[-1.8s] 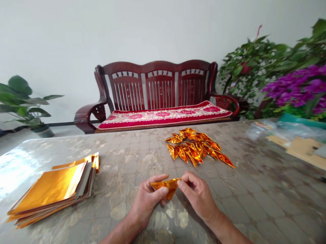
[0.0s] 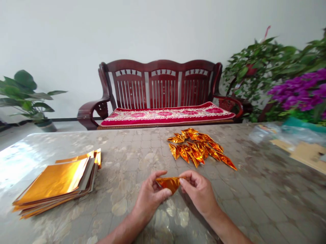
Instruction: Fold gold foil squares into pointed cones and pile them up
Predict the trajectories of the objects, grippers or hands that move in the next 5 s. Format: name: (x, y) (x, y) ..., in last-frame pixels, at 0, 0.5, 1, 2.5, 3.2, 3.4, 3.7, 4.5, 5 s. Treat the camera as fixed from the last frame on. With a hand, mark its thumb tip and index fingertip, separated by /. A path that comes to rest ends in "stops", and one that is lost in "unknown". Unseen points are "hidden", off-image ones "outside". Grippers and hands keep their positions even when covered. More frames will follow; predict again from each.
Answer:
folded gold foil piece: (171, 184) (171, 183) (171, 188) (171, 190) stops
left hand: (173, 189)/(167, 174) (163, 178)/(164, 175) (161, 184)/(167, 185) (161, 184)/(169, 184) (161, 187)/(170, 187) (163, 187)/(168, 188) (163, 190)/(164, 194) (167, 192)/(173, 194) (168, 194)/(175, 192)
right hand: (180, 178)/(180, 179) (181, 177)/(181, 177) (178, 184)/(172, 184) (181, 188)/(175, 189) (181, 190)/(175, 192) (182, 189)/(176, 193) (182, 190)/(176, 191) (180, 193)/(172, 196) (179, 192)/(172, 196)

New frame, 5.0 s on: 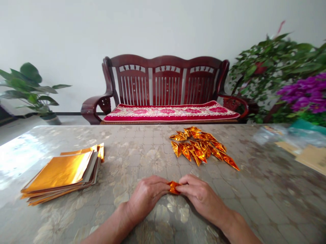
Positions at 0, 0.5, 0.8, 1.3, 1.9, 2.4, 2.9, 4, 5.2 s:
left hand: (170, 191)/(176, 189) (170, 192)/(177, 193) (169, 187)/(174, 189) (171, 191)/(175, 194) (171, 191)/(173, 197) (170, 191)/(172, 196) (170, 191)/(173, 195) (169, 188)/(172, 192) (166, 192)/(172, 198)
right hand: (181, 189)/(173, 193) (179, 191)/(172, 195) (177, 194)/(169, 196) (176, 193)/(173, 197) (175, 191)/(175, 199) (178, 190)/(176, 197) (177, 189)/(174, 196) (177, 192)/(169, 195) (183, 196)/(176, 204)

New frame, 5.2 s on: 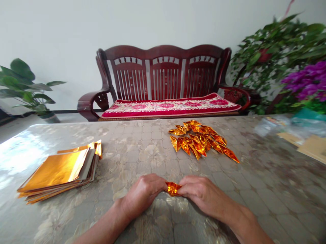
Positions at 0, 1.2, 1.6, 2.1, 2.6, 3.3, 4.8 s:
folded gold foil piece: (173, 188) (172, 182) (171, 182) (171, 181) (170, 175) (171, 174) (169, 171)
left hand: (165, 187)/(170, 192) (164, 183)/(165, 186) (165, 185)/(168, 187) (163, 185)/(167, 188) (161, 175)/(163, 179) (162, 178)/(166, 178) (161, 168)/(158, 171)
right hand: (182, 190)/(175, 198) (181, 184)/(175, 186) (179, 185)/(176, 187) (179, 184)/(175, 188) (183, 180)/(172, 167) (182, 174)/(176, 170) (179, 171)/(176, 170)

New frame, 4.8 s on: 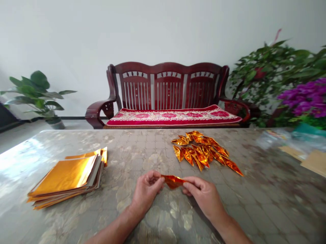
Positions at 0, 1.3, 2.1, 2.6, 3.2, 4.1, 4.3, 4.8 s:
folded gold foil piece: (173, 182) (173, 184) (175, 187) (175, 191) (175, 196) (174, 193) stops
left hand: (166, 178)/(163, 181) (160, 178)/(161, 183) (165, 186)/(168, 189) (171, 194)/(176, 196) (174, 197)/(177, 202) (171, 195)/(175, 198) stops
right hand: (184, 182)/(180, 181) (187, 181)/(186, 189) (188, 186)/(180, 184) (182, 195)/(176, 195) (179, 197)/(177, 202) (179, 197)/(175, 199) (179, 196)/(174, 197) (179, 196)/(173, 196)

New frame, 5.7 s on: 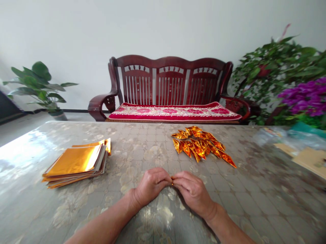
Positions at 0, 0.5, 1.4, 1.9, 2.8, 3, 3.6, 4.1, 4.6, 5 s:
folded gold foil piece: (172, 182) (173, 181) (172, 173) (170, 170) (172, 175) (173, 176) (173, 175) (173, 173) (173, 172) (173, 170)
left hand: (171, 180)/(172, 186) (171, 181)/(173, 186) (167, 174)/(172, 175) (164, 171)/(168, 167) (164, 174)/(168, 177) (165, 174)/(169, 178) (162, 173)/(165, 178) (163, 173)/(172, 172) (161, 175)/(173, 174) (163, 169)/(166, 167)
right hand: (176, 182)/(171, 184) (177, 182)/(172, 185) (180, 176)/(171, 174) (183, 173)/(173, 172) (180, 177)/(174, 180) (180, 177)/(176, 181) (181, 177)/(175, 179) (180, 176)/(173, 176) (183, 175)/(174, 175) (186, 174)/(176, 164)

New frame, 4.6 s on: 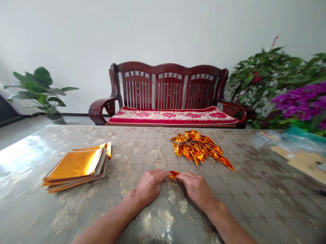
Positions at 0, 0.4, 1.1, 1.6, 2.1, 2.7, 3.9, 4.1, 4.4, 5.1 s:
folded gold foil piece: (173, 175) (173, 173) (173, 173) (174, 169) (187, 159) (172, 171) (173, 180) (173, 180) (172, 182) (173, 183)
left hand: (162, 178)/(173, 177) (164, 172)/(166, 170) (163, 173)/(166, 163) (162, 171)/(163, 159) (161, 170)/(164, 163) (163, 170)/(168, 167) (172, 182)/(176, 183) (172, 182)/(175, 184) (173, 183)/(176, 186) (171, 182)/(172, 189)
right hand: (183, 178)/(174, 178) (186, 177)/(176, 167) (183, 174)/(178, 171) (185, 172)/(180, 169) (196, 165)/(192, 162) (182, 175)/(177, 173) (177, 182)/(172, 181) (177, 183)/(171, 183) (177, 184)/(170, 185) (177, 183)/(174, 188)

